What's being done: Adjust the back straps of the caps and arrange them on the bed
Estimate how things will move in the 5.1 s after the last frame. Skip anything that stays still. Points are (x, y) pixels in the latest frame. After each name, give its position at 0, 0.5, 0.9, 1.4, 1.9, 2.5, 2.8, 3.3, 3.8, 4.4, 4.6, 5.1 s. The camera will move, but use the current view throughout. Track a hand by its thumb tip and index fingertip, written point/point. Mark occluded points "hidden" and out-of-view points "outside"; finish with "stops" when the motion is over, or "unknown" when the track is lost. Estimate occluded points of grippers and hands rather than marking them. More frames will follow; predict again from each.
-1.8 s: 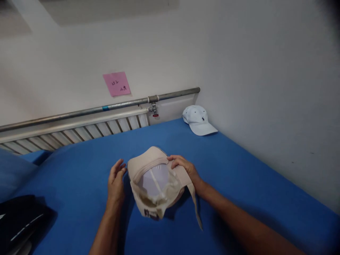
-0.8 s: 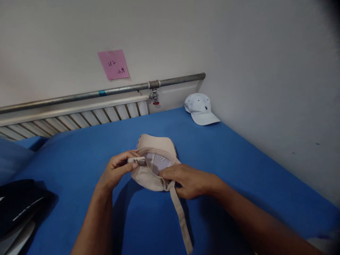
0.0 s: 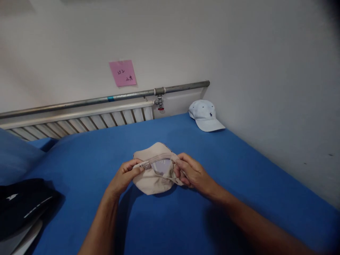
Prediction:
beige baseball cap: (156, 169) (149, 179) (151, 179) (151, 179) (152, 179) (152, 180) (152, 180) stops
left hand: (144, 168)/(146, 167) (136, 175)/(138, 172) (141, 176)/(142, 175) (145, 179)/(145, 180) (147, 179)/(146, 178) (145, 182)/(145, 176) (146, 185)/(146, 176) (148, 184)/(147, 174) (148, 186)/(149, 177) (150, 189)/(151, 179) stops
right hand: (176, 159)/(176, 168) (151, 179)/(156, 178) (152, 179)/(155, 181) (154, 183)/(156, 185) (154, 181)/(156, 183) (155, 179)/(156, 181) (154, 180)/(156, 182) (156, 184)/(158, 177) (159, 188)/(158, 178) (158, 187)/(157, 179) stops

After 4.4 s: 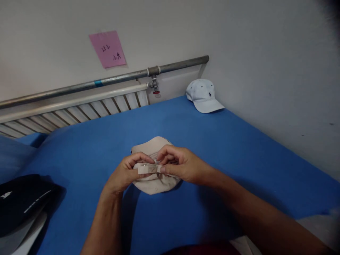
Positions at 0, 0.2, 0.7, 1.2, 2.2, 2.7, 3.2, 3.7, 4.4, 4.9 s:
beige baseball cap: (156, 166) (155, 165) (155, 166) (154, 165) (156, 168) (157, 170) (158, 171) (158, 170) (157, 173) (156, 173)
left hand: (152, 173)/(151, 164) (152, 172)/(151, 163) (153, 173)/(152, 164) (153, 173)/(151, 159) (152, 168)/(143, 173) (155, 174)/(146, 179) (154, 177)/(144, 181) (149, 177)/(151, 163) (152, 173)/(160, 167) (154, 173)/(157, 167)
right hand: (159, 170)/(158, 163) (160, 170)/(158, 161) (160, 169)/(160, 162) (157, 173)/(151, 166) (159, 171)/(153, 166) (157, 179)/(166, 176) (155, 179)/(165, 178) (155, 170)/(167, 174) (156, 168)/(149, 167) (155, 169)/(150, 171)

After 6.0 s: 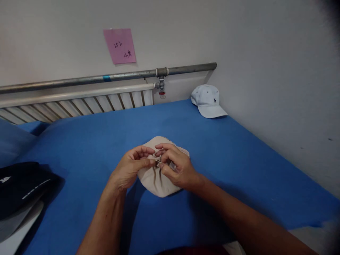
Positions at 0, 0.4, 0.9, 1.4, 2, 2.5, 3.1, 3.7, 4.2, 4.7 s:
beige baseball cap: (159, 169) (160, 168) (160, 167) (162, 167) (162, 167) (162, 167) (162, 167) (163, 167) (163, 168) (167, 166)
left hand: (157, 161)/(154, 152) (158, 162)/(157, 154) (161, 161)/(157, 155) (158, 159)/(154, 153) (159, 160)/(153, 157) (156, 159)/(151, 156) (157, 159)/(151, 156) (149, 159)/(151, 155) (158, 166)/(155, 176) (160, 162)/(159, 163)
right hand: (162, 163)/(164, 167) (162, 164)/(164, 168) (163, 161)/(163, 167) (163, 163)/(161, 163) (164, 161)/(164, 163) (160, 161)/(162, 158) (160, 164)/(162, 163) (166, 166)/(161, 163) (166, 168)/(166, 169) (169, 163)/(172, 165)

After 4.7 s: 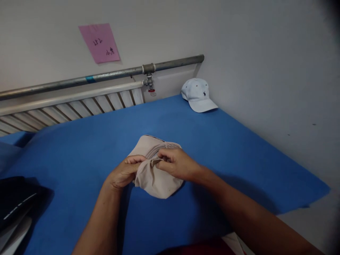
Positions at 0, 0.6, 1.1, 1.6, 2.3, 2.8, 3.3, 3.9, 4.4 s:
left hand: (148, 164)/(148, 164) (150, 164)/(148, 164) (150, 170)/(149, 166) (154, 168)/(153, 169) (151, 164)/(151, 170) (151, 172)/(156, 160) (152, 173)/(156, 174) (152, 176)/(150, 181) (146, 162)/(140, 171)
right hand: (158, 164)/(162, 166) (155, 166)/(156, 165) (155, 165)/(158, 167) (158, 166)/(164, 167) (156, 163)/(162, 165) (165, 162)/(167, 163) (163, 166)/(161, 165) (160, 169)/(153, 163) (173, 150)/(176, 152)

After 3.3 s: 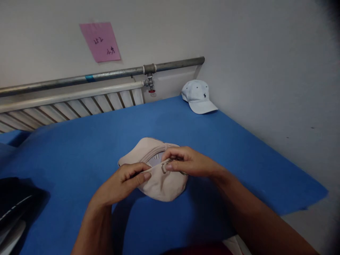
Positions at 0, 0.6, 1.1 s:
left hand: (153, 175)/(157, 177) (154, 179)/(152, 184) (148, 165)/(141, 174)
right hand: (165, 168)/(163, 167) (162, 172)/(155, 165) (176, 153)/(179, 154)

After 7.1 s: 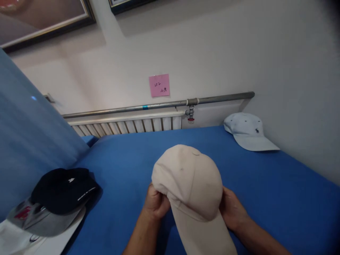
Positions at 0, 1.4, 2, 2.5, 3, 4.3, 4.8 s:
beige baseball cap: (190, 193) (204, 203) (202, 204) (192, 197) (176, 185) (171, 204) (170, 209)
left hand: (167, 179)/(170, 173) (170, 177)/(182, 172) (171, 174)/(183, 171) (166, 169)/(171, 164) (149, 164)/(153, 159) unknown
right hand: (207, 185)/(204, 189) (231, 170)/(219, 170) (223, 168)/(214, 168) (216, 170)/(211, 172) (205, 189)/(202, 185) (210, 206)/(198, 195) (209, 209)/(196, 199)

